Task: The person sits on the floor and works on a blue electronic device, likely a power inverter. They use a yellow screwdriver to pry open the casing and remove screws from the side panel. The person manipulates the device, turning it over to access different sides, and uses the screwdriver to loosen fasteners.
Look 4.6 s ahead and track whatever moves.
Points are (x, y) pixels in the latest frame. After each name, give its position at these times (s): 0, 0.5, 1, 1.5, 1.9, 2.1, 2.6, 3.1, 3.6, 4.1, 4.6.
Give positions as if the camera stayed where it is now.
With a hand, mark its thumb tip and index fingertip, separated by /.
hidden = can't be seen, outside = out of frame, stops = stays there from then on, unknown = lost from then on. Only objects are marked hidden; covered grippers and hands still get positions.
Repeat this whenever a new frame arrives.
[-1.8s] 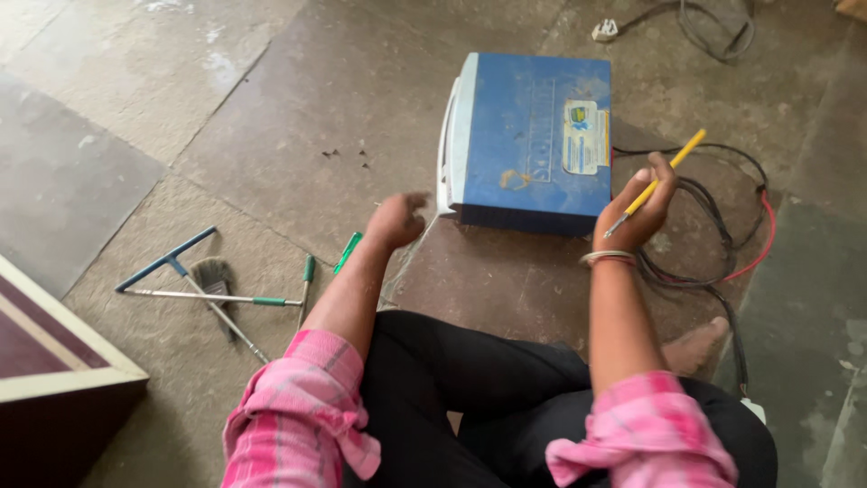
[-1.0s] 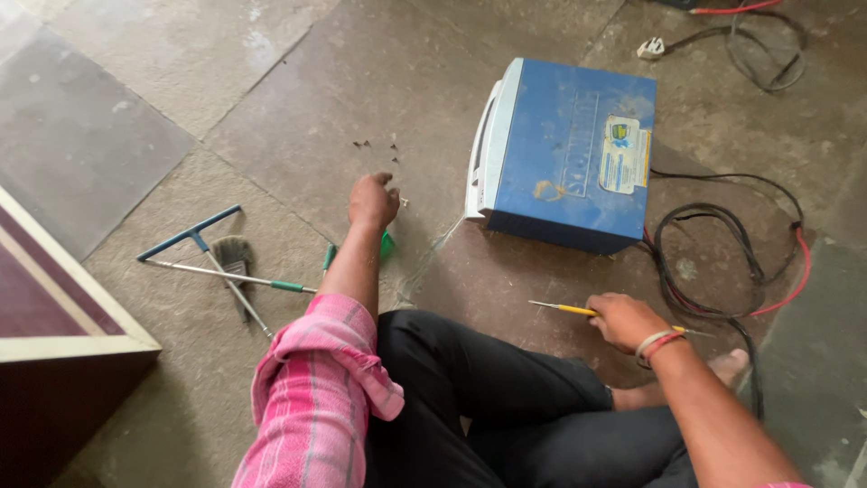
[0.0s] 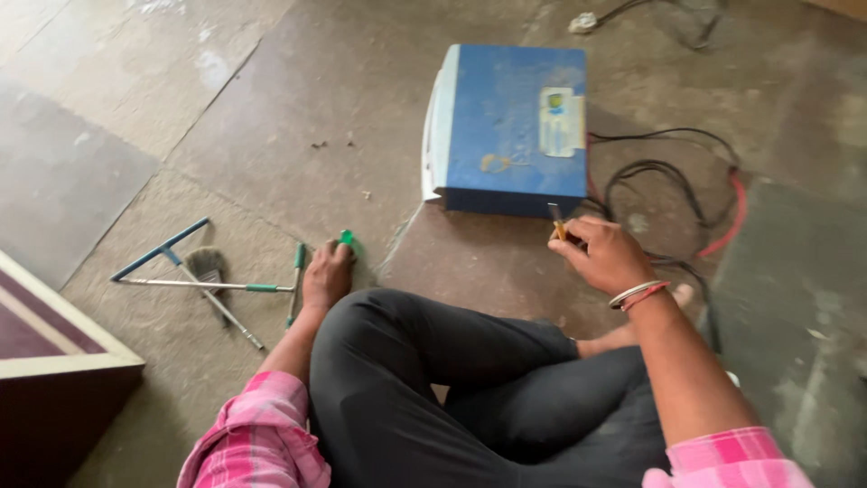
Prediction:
yellow screwdriver shaft: (562, 233) (577, 326) (540, 342) (567, 312) (607, 316) (600, 293) (584, 306) (525, 131) (561, 229) (566, 220) (543, 229)
green screwdriver handle: (345, 244) (431, 183) (465, 190) (467, 185) (506, 204) (483, 211) (375, 285) (480, 176) (488, 232) (544, 247) (537, 318)
left hand: (352, 258)/(347, 250) (417, 162)/(429, 162) (452, 169)/(463, 167) (485, 178)/(490, 175) (514, 187)/(517, 182) (504, 200)/(499, 192) (389, 258)/(390, 244) (473, 136)/(490, 142) (475, 217)/(467, 218) (481, 192)/(480, 195) (484, 182)/(486, 184)
right hand: (553, 242)/(559, 234) (587, 339)/(576, 327) (544, 358)/(538, 340) (597, 344)/(590, 319) (632, 334)/(638, 302) (658, 296)/(634, 283) (629, 293)/(602, 307) (502, 188)/(509, 172) (557, 228)/(560, 229) (548, 228)/(550, 233) (527, 260)/(538, 268)

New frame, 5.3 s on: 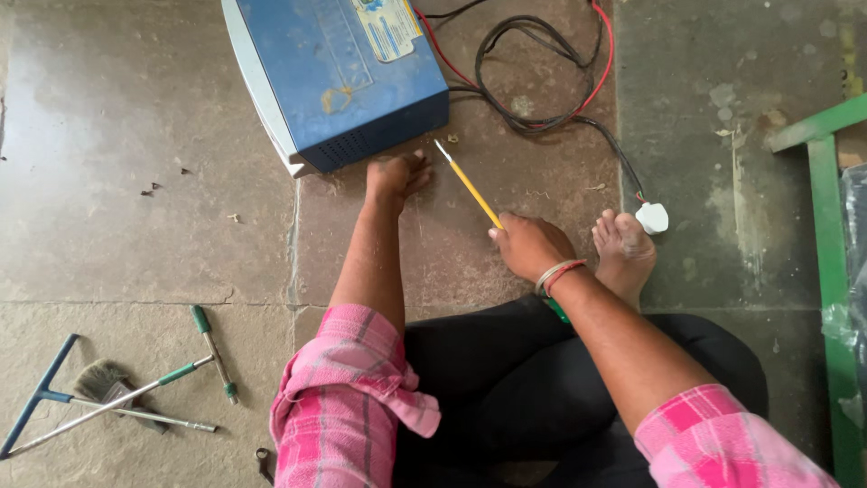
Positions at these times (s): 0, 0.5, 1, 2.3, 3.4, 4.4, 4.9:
yellow screwdriver shaft: (493, 217) (489, 221) (486, 226) (478, 209) (474, 209) (468, 202) (467, 204)
green screwdriver handle: (558, 308) hidden hidden (533, 308) (526, 305) (510, 301) (512, 304)
small dark screw: hidden (427, 152) (426, 157) (438, 139) stops
left hand: (417, 155)/(421, 157) (417, 157)/(425, 152) (417, 158)/(425, 157) (431, 149)/(439, 139) (434, 150)/(443, 146) (452, 174)/(462, 174) (459, 168)/(460, 174)
right hand: (493, 232)/(505, 233) (494, 238)/(505, 240) (491, 240)/(503, 245) (483, 223)/(481, 234) (479, 223)/(470, 237) (475, 218)/(469, 231) (467, 226)/(477, 224)

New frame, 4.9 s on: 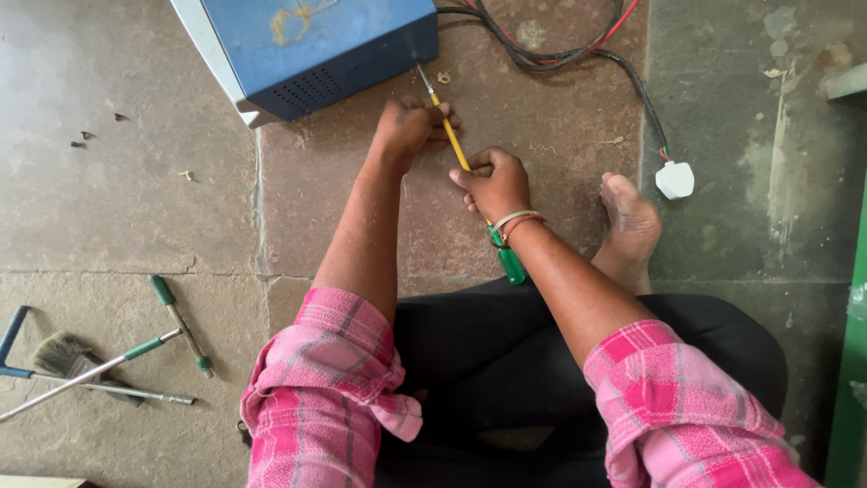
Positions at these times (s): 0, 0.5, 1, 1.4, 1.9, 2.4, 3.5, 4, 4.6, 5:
left hand: (443, 103)/(446, 111) (445, 106)/(450, 114) (450, 108)/(451, 117) (458, 113)/(452, 124) (464, 116)/(457, 137) (460, 119)/(463, 131) (403, 79)/outside (391, 80)/(394, 1) (387, 80)/outside (429, 49)/outside
right hand: (455, 172)/(467, 169) (462, 163)/(463, 173) (462, 166)/(467, 170) (465, 164)/(467, 173) (466, 163)/(465, 176) (463, 165)/(459, 176) (479, 183)/(474, 212) (470, 173)/(471, 205) (476, 158)/(487, 178) (467, 157)/(477, 181)

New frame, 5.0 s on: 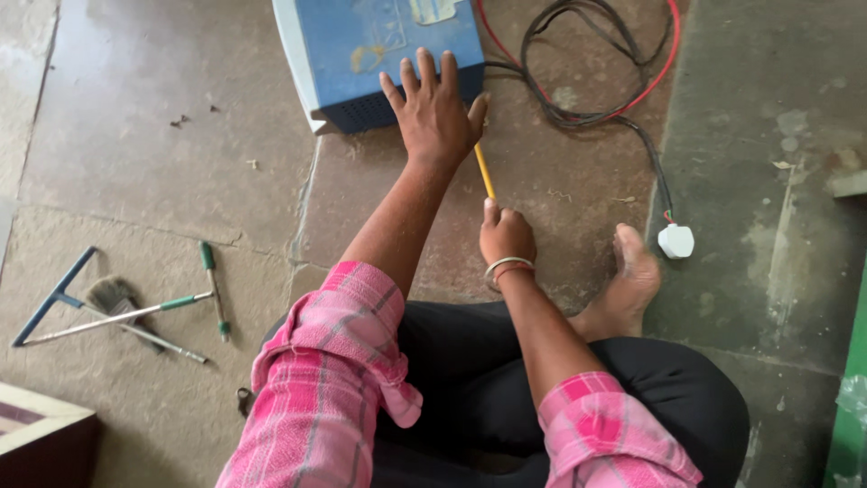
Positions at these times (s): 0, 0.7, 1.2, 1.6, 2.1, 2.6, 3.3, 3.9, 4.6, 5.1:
yellow screwdriver shaft: (486, 179) (475, 188) (487, 176) (489, 193) (500, 191) (498, 186) (517, 165) (516, 166) (515, 166) (495, 167)
green screwdriver handle: hidden hidden (510, 277) (514, 294) (521, 292) (517, 264) (544, 248) (553, 249) (553, 254) hidden
left hand: (475, 103)/(443, 51) (486, 74)/(437, 14) (368, 115)/(367, 99) (251, 156)/(231, 149) (210, 116)/(187, 88) (236, 120)/(243, 113) (419, 120)/(433, 100) (459, 130)/(465, 115) (461, 135)/(462, 147) (443, 116)/(445, 116)
right hand: (490, 200)/(494, 224) (480, 206)/(474, 231) (490, 193)/(481, 219) (484, 214)/(486, 237) (490, 216)/(496, 237) (488, 213)/(495, 235) (510, 192)/(515, 209) (515, 193)/(518, 209) (509, 195)/(525, 206) (506, 196)/(514, 203)

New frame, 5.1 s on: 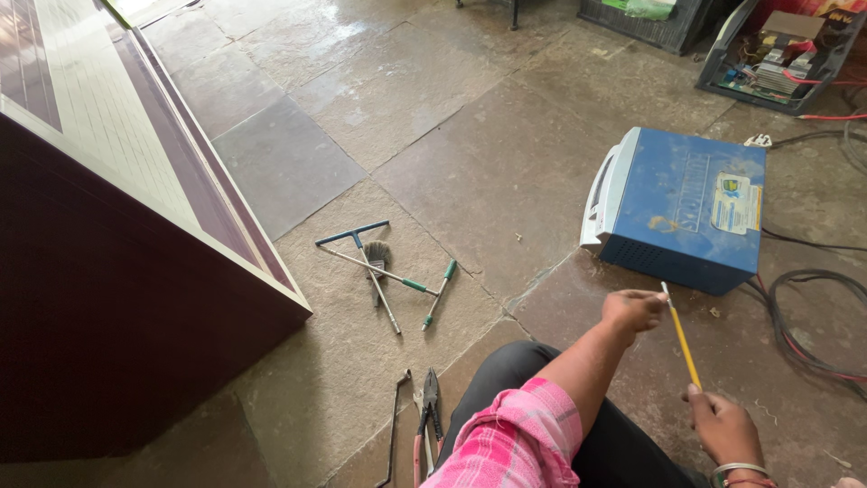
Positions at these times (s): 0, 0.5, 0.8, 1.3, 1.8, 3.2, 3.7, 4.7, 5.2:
yellow screwdriver shaft: (688, 361) (677, 362) (676, 367) (680, 368) (667, 373) (709, 394) (732, 382) (719, 394) (688, 417)
green screwdriver handle: hidden hidden hidden hidden hidden outside (692, 481) (674, 483) outside
blue power inverter: (676, 206) (676, 206) (676, 206) (676, 206) (676, 206) (676, 206) (664, 227) (666, 243) (666, 243)
left hand: (663, 295)/(661, 298) (638, 282)/(639, 290) (634, 279)/(634, 287) (638, 282)/(638, 290) (639, 288)/(630, 299) (665, 314)/(663, 305) (595, 281)/(578, 250) (660, 375)/(640, 365) (644, 345)/(635, 350)
right hand: (691, 389)/(690, 405) (686, 394)/(685, 405) (687, 397)/(686, 402) (692, 399)/(692, 414) (674, 400)/(678, 427) (694, 401)/(693, 424) (708, 391)/(703, 412) (697, 397)/(692, 413) (687, 443)/(682, 454)

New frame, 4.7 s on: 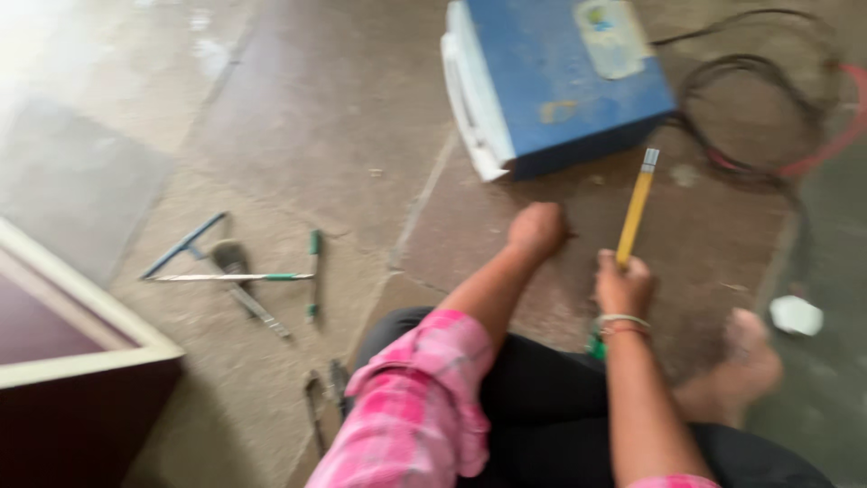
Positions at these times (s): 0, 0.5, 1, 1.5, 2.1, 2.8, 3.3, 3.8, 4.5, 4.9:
yellow screwdriver shaft: (627, 241) (609, 264) (584, 265) (586, 267) (580, 267) (579, 253) stops
green screwdriver handle: (599, 342) (656, 370) hidden hidden hidden hidden hidden hidden hidden hidden
left hand: (575, 236)/(555, 231) (557, 206)/(550, 213) (538, 188)/(541, 188) (534, 187)/(536, 187) (539, 180)/(539, 179) (528, 183)/(532, 178) (529, 181)/(533, 177) (528, 180)/(533, 177) (535, 183)/(538, 177) (535, 184)/(536, 180)
right hand: (607, 252)/(606, 268) (611, 289)/(610, 298) (593, 294)/(589, 292) (594, 292)/(596, 287) (584, 289)/(588, 289) (583, 271)/(582, 273) (582, 268)/(580, 269) stops

